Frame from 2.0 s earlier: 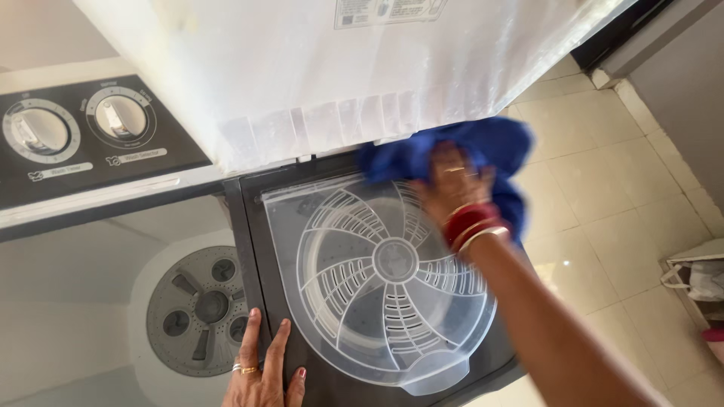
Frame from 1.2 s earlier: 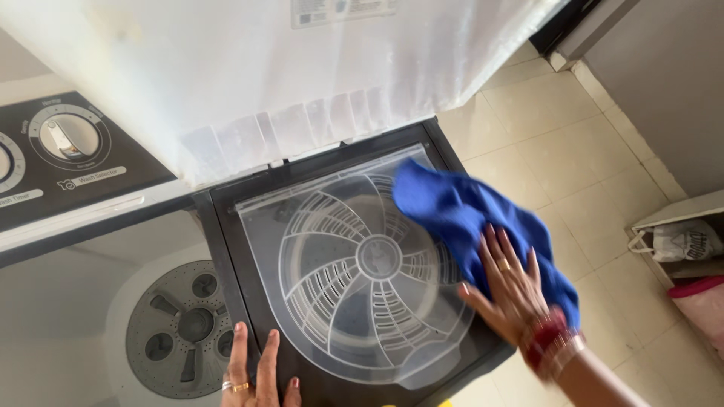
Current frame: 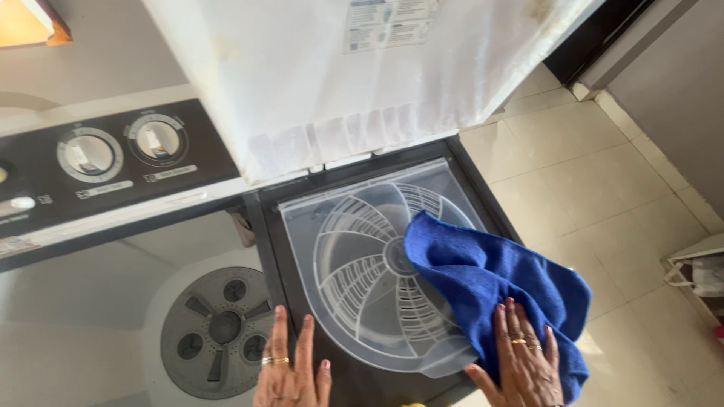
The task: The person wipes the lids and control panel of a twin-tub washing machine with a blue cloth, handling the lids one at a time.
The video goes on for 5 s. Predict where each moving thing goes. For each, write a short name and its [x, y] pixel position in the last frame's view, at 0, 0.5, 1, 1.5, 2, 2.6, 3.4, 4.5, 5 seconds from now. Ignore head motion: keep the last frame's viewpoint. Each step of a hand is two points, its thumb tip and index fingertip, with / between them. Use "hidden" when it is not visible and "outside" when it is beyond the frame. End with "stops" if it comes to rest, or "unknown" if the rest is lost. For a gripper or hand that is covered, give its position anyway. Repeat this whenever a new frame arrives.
blue cloth: [503, 288] [506, 300] [477, 309] outside [404, 401] outside outside outside outside
left hand: [325, 362]/[306, 313] [324, 359]/[303, 319] [338, 350]/[313, 308] outside outside outside outside outside outside
right hand: [465, 367]/[504, 306] [515, 351]/[511, 327] [494, 350]/[499, 341] outside outside/[429, 393] outside outside outside outside

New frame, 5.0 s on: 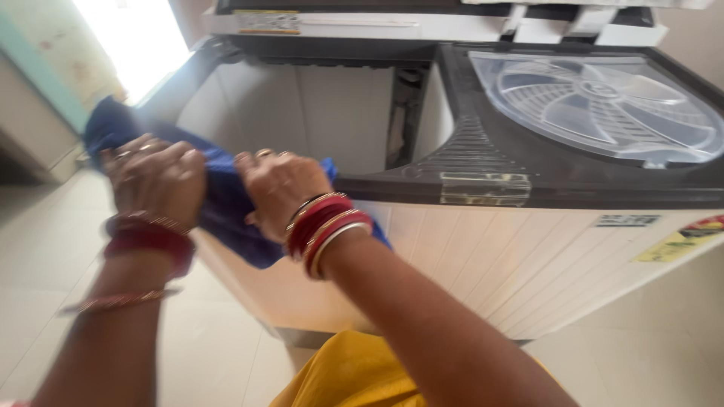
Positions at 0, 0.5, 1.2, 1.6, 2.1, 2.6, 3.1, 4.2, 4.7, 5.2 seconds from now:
blue cloth: [226, 192] [430, 201] [270, 219] [314, 218] [603, 229] [530, 227] [498, 215] [371, 206] [327, 215] [270, 252]
left hand: [185, 156]/[187, 166] [434, 168]/[409, 170] [241, 139]/[229, 157] [290, 139]/[276, 166] [641, 230]/[616, 174] [532, 212]/[505, 170] [499, 213]/[479, 185] [361, 191]/[332, 161] [337, 187]/[302, 148] [241, 197]/[205, 190]
right hand: [246, 221]/[247, 160] [453, 221]/[454, 175] [274, 200]/[295, 146] [331, 189]/[335, 149] [642, 188]/[658, 185] [593, 208]/[617, 183] [518, 208]/[555, 183] [405, 220]/[438, 157] [373, 233]/[367, 161] [274, 221]/[238, 204]

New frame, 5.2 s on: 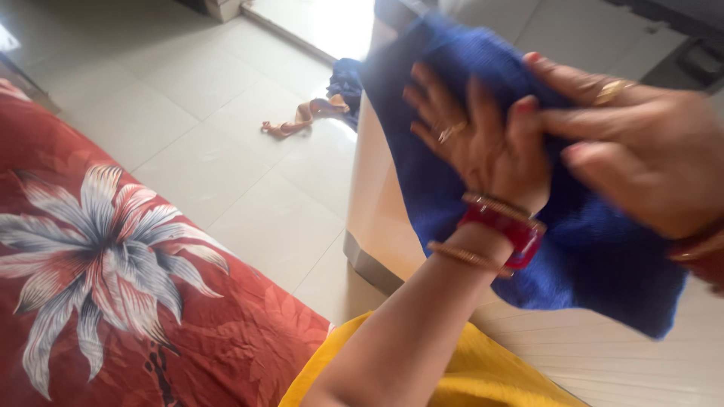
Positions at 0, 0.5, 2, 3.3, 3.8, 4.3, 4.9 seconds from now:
blue cloth: [526, 181] [499, 188] [521, 122] outside outside outside outside
left hand: [523, 104]/[475, 79] [464, 108]/[418, 85] [517, 85]/[480, 22] outside outside outside outside
right hand: [583, 149]/[539, 110] [482, 119]/[484, 21] [623, 156]/[679, 122] outside outside outside outside

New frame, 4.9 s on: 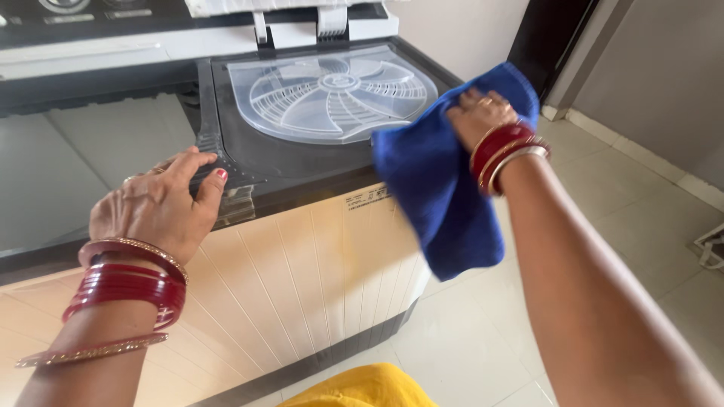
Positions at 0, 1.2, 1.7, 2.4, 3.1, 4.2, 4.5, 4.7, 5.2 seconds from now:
blue cloth: [452, 170] [421, 207] [411, 192] [325, 230] [240, 246] [194, 246] [145, 259] [229, 252] [290, 233]
left hand: [218, 172]/[208, 158] [204, 164]/[194, 168] [195, 192]/[199, 185] [227, 213]/[213, 186] [276, 274]/[216, 200] [174, 240]/[146, 198] [91, 237]/[96, 200] [225, 242]/[197, 190] [288, 218]/[281, 180]
right hand: [454, 125]/[452, 112] [453, 172]/[489, 153] [465, 106]/[509, 82] [308, 180]/[325, 139] [180, 196]/[197, 195] [167, 216]/[189, 161] [102, 216]/[128, 175] [223, 211]/[238, 171] [326, 173]/[339, 168]

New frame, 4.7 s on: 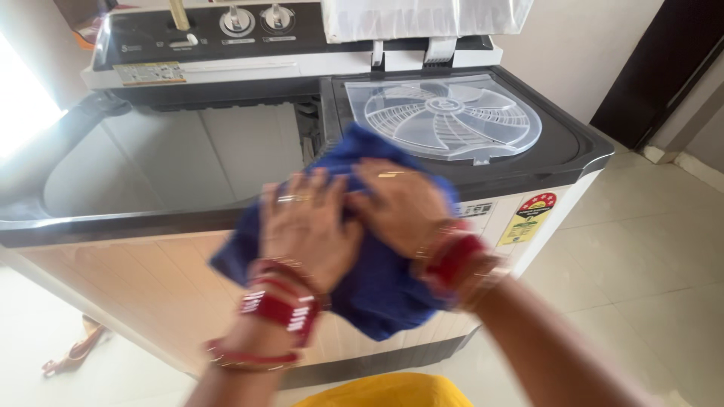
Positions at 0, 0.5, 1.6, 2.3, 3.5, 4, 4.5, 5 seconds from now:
blue cloth: [351, 232] [404, 224] [420, 220] [403, 204] [396, 187] [382, 160] [385, 188] [382, 195]
left hand: [351, 223]/[335, 178] [405, 210]/[404, 178] [405, 165]/[384, 136] [305, 177]/[280, 176] [304, 181]/[280, 191] [296, 182]/[269, 159] [286, 172]/[258, 145] [388, 152]/[364, 140]
right hand: [353, 197]/[363, 167] [442, 176]/[451, 173] [404, 161]/[413, 131] [317, 178]/[331, 143] [314, 164]/[332, 134] [308, 119]/[325, 93] [303, 144]/[325, 113] [357, 202]/[361, 154]

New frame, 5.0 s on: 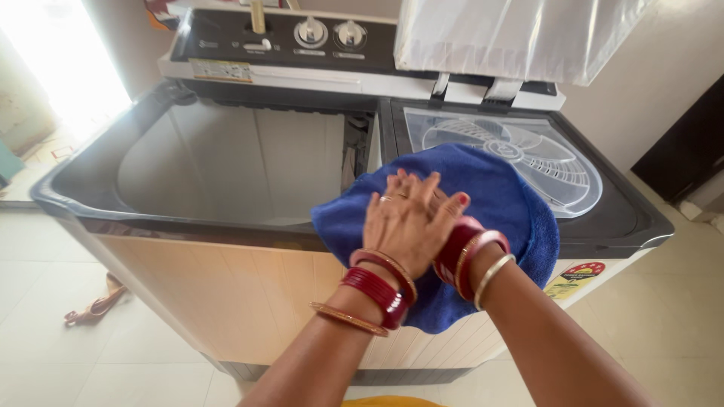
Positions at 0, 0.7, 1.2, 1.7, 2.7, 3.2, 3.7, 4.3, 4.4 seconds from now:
blue cloth: [443, 232] [431, 227] [284, 246] [227, 253] [439, 227] [446, 243] [576, 267] [619, 239] [609, 242]
left hand: [465, 197]/[434, 176] [434, 194]/[405, 164] [234, 231]/[252, 199] [174, 180]/[177, 209] [425, 190]/[402, 169] [436, 217]/[395, 182] [591, 292]/[558, 236] [489, 211]/[471, 207] [489, 210]/[475, 202]
right hand: [414, 233]/[424, 186] [381, 229]/[380, 185] [212, 238]/[224, 220] [168, 237]/[195, 235] [408, 208]/[414, 174] [414, 230]/[424, 194] [581, 230]/[581, 223] [585, 189]/[577, 175] [584, 189]/[575, 176]

